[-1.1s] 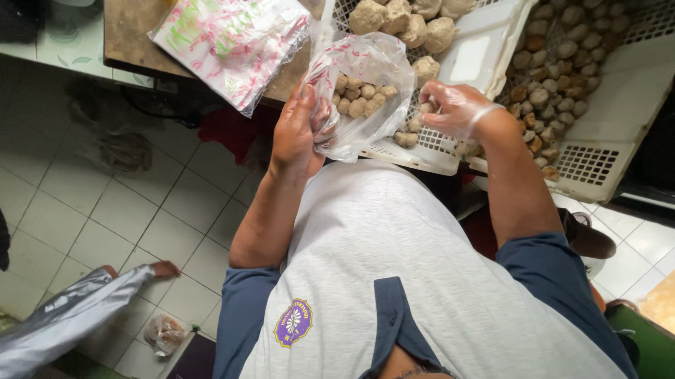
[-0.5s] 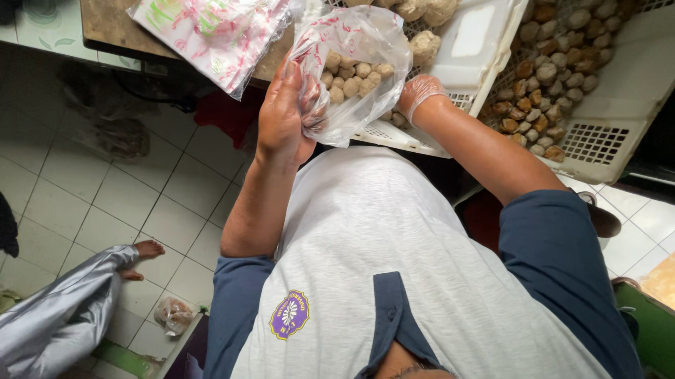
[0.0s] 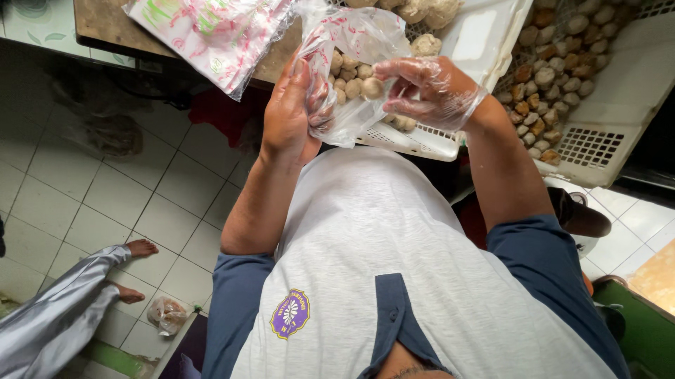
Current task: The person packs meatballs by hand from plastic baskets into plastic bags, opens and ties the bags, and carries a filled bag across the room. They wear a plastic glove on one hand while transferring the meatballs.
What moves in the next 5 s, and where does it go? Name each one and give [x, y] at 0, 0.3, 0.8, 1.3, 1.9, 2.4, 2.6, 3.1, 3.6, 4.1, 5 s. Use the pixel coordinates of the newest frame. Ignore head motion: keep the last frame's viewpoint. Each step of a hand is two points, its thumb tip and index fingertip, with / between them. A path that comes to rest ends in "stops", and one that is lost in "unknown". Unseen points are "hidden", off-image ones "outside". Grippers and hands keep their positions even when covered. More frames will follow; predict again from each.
clear plastic bag with pink print: [351, 72] [353, 73] [351, 72] [354, 75] [351, 69] [403, 22] [416, 37] [409, 24] [411, 23] [409, 29] [410, 17]
left hand: [299, 64]/[317, 38] [290, 61]/[309, 39] [296, 65]/[313, 41] [296, 65]/[315, 41] [303, 63]/[323, 44] outside outside/[376, 0] outside outside outside outside
right hand: [393, 100]/[390, 73] [404, 115]/[397, 102] [394, 106]/[388, 93] [392, 113]/[391, 102] [363, 103]/[356, 73] [439, 31]/[472, 22] [446, 51]/[470, 40] [366, 90]/[353, 79] [379, 69]/[380, 53] [356, 101]/[354, 90] [387, 118]/[386, 110]

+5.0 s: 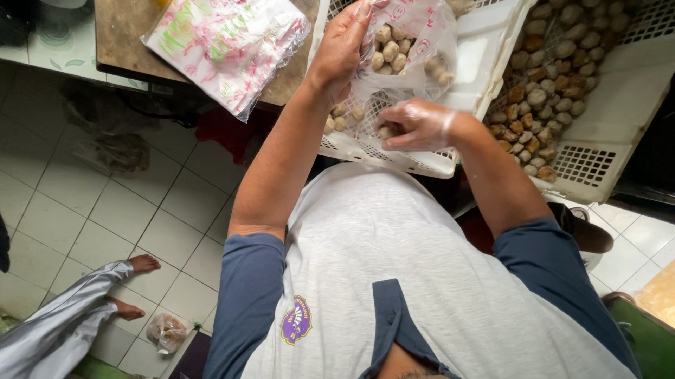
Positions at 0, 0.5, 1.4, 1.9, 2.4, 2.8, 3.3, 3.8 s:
left hand: [366, 5]/[392, 7] [366, 14]/[377, 34] [382, 10]/[377, 39] [381, 8]/[380, 42] [376, 12]/[375, 40] [378, 12]/[386, 32] [378, 9]/[388, 26] [381, 16]/[384, 42]
right hand: [386, 140]/[385, 131] [357, 127]/[346, 114] [323, 111]/[328, 107] [373, 85]/[377, 73] [377, 113]/[382, 113] [386, 92]/[390, 73] [326, 121]/[308, 122] [389, 88]/[392, 71]

